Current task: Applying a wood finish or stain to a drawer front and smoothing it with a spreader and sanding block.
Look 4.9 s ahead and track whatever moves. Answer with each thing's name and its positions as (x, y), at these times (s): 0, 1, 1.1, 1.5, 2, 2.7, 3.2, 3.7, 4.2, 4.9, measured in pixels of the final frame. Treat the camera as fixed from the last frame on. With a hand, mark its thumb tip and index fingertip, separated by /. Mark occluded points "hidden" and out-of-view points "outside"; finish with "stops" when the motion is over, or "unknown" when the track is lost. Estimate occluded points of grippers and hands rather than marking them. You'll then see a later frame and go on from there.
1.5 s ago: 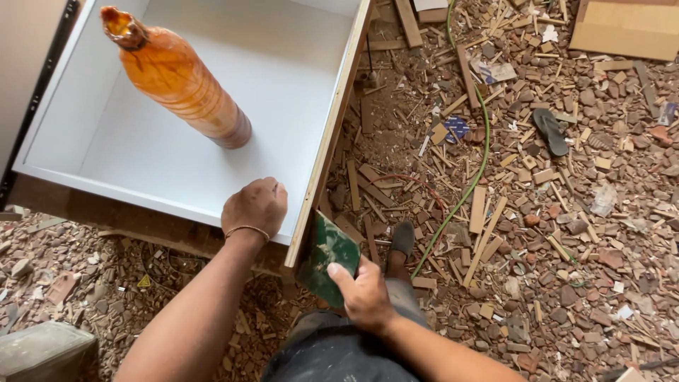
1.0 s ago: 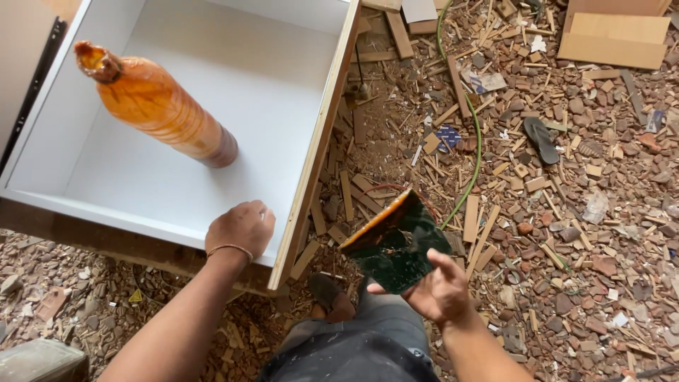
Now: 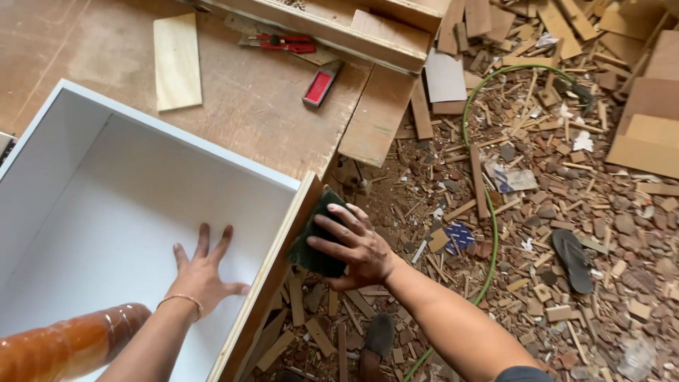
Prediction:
dark green flat spreader: (319, 236) (322, 240) (311, 235) (325, 242) (304, 236) (310, 231) (324, 224) (309, 193) (321, 196) (326, 194)
left hand: (254, 289)/(230, 227) (251, 280)/(228, 218) (251, 280)/(228, 218) (251, 278)/(229, 217) (252, 276)/(228, 214) (251, 274)/(227, 212) (248, 270)/(225, 210) (249, 269)/(229, 208) (249, 268)/(228, 209) (247, 263)/(224, 204)
right hand: (326, 278)/(313, 238) (325, 275)/(309, 244) (315, 273)/(303, 243) (330, 277)/(312, 247) (306, 276)/(293, 248) (311, 270)/(295, 243) (335, 261)/(314, 232) (306, 237)/(304, 206) (320, 237)/(311, 204) (328, 231)/(315, 200)

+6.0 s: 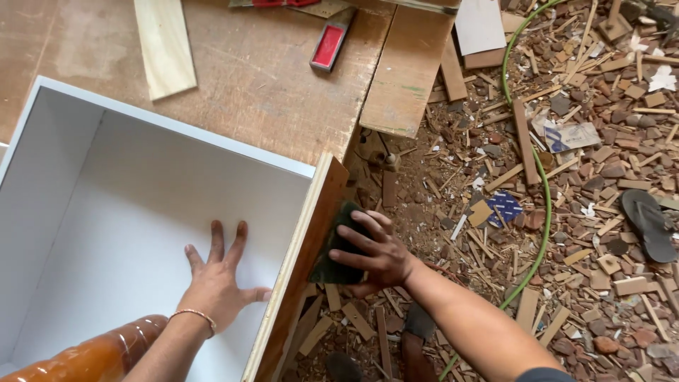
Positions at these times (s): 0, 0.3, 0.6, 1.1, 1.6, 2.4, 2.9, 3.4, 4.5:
dark green flat spreader: (339, 244) (324, 244) (324, 241) (351, 239) (331, 285) (315, 284) (340, 275) (286, 337) (332, 312)
left hand: (275, 294)/(244, 224) (274, 292)/(243, 225) (276, 294)/(244, 225) (272, 291)/(240, 224) (271, 284)/(239, 219) (278, 286)/(238, 219) (275, 287)/(238, 219) (266, 292)/(238, 232) (243, 324)/(239, 264)
right hand: (338, 287)/(329, 257) (330, 289)/(316, 263) (331, 285)/(312, 262) (362, 280)/(339, 250) (333, 330)/(333, 296) (322, 331)/(300, 310) (352, 316)/(327, 288) outside/(279, 380) (341, 351)/(313, 326)

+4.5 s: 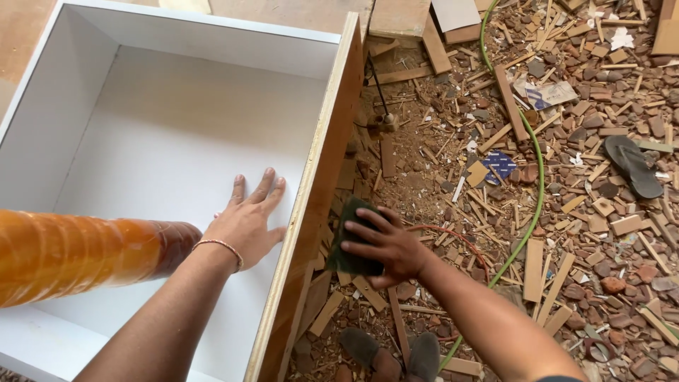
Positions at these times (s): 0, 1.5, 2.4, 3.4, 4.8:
dark green flat spreader: (358, 238) (338, 309) (307, 340) (305, 375) outside
left hand: (285, 226)/(282, 177) (255, 328)/(250, 256) (270, 326)/(254, 253) (271, 322)/(253, 249) (271, 320)/(255, 246)
right hand: (363, 276)/(341, 247) (340, 350)/(320, 319) outside/(286, 376) outside outside

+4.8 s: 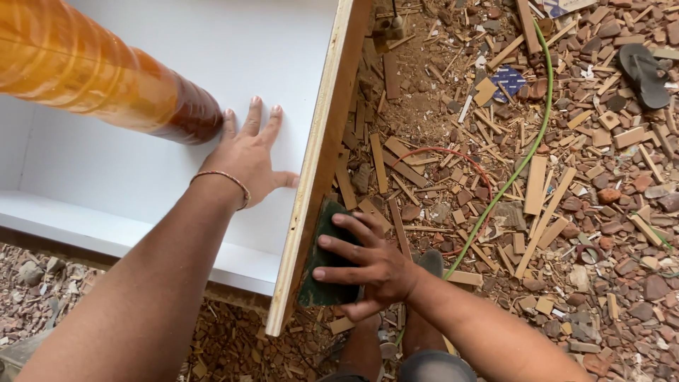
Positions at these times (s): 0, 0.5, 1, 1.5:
dark green flat spreader: (331, 255) (349, 297) (332, 311) (330, 355)
right hand: (341, 305)/(319, 278) (356, 348)/(335, 305) (341, 363)/(322, 299) outside/(312, 332)

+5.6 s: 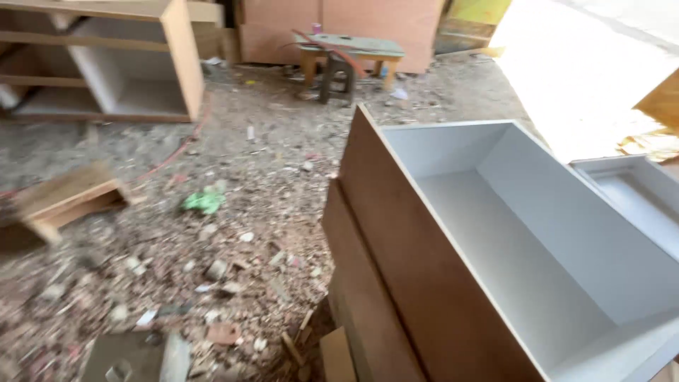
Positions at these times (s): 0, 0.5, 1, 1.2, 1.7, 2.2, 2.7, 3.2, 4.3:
dark green flat spreader: hidden hidden outside outside outside outside outside (468, 301) (480, 341)
deep white drawer with plywood front: (499, 249) (486, 227) (482, 210) (474, 218) (473, 209) (470, 202) stops
left hand: (568, 302)/(490, 239) (340, 156)/(342, 167) (355, 136)/(351, 159) (351, 146)/(349, 162) (347, 165)/(340, 169) (384, 174)/(385, 161) (402, 212)/(426, 188) (418, 215)/(430, 203) (397, 231)/(416, 209)

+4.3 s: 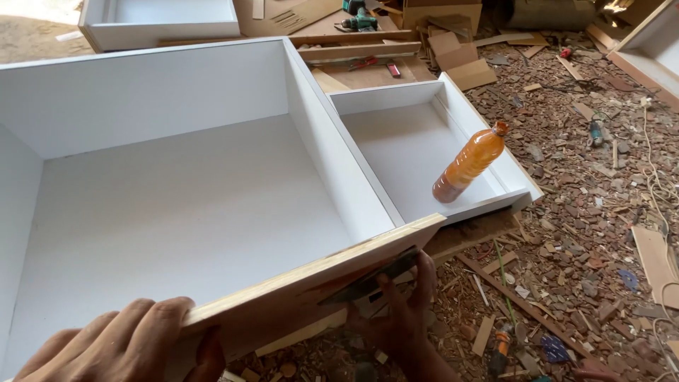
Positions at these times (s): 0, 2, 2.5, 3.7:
dark green flat spreader: (371, 278) (491, 300) (447, 341) (444, 356)
plastic bottle of amber finish: (470, 162) (436, 335) outside outside
left hand: (205, 352)/(168, 307) outside/(391, 325) outside/(366, 344) outside/(349, 299)
right hand: (347, 300)/(383, 273) (507, 324)/(470, 289) (476, 340)/(436, 304) (477, 368)/(434, 324)

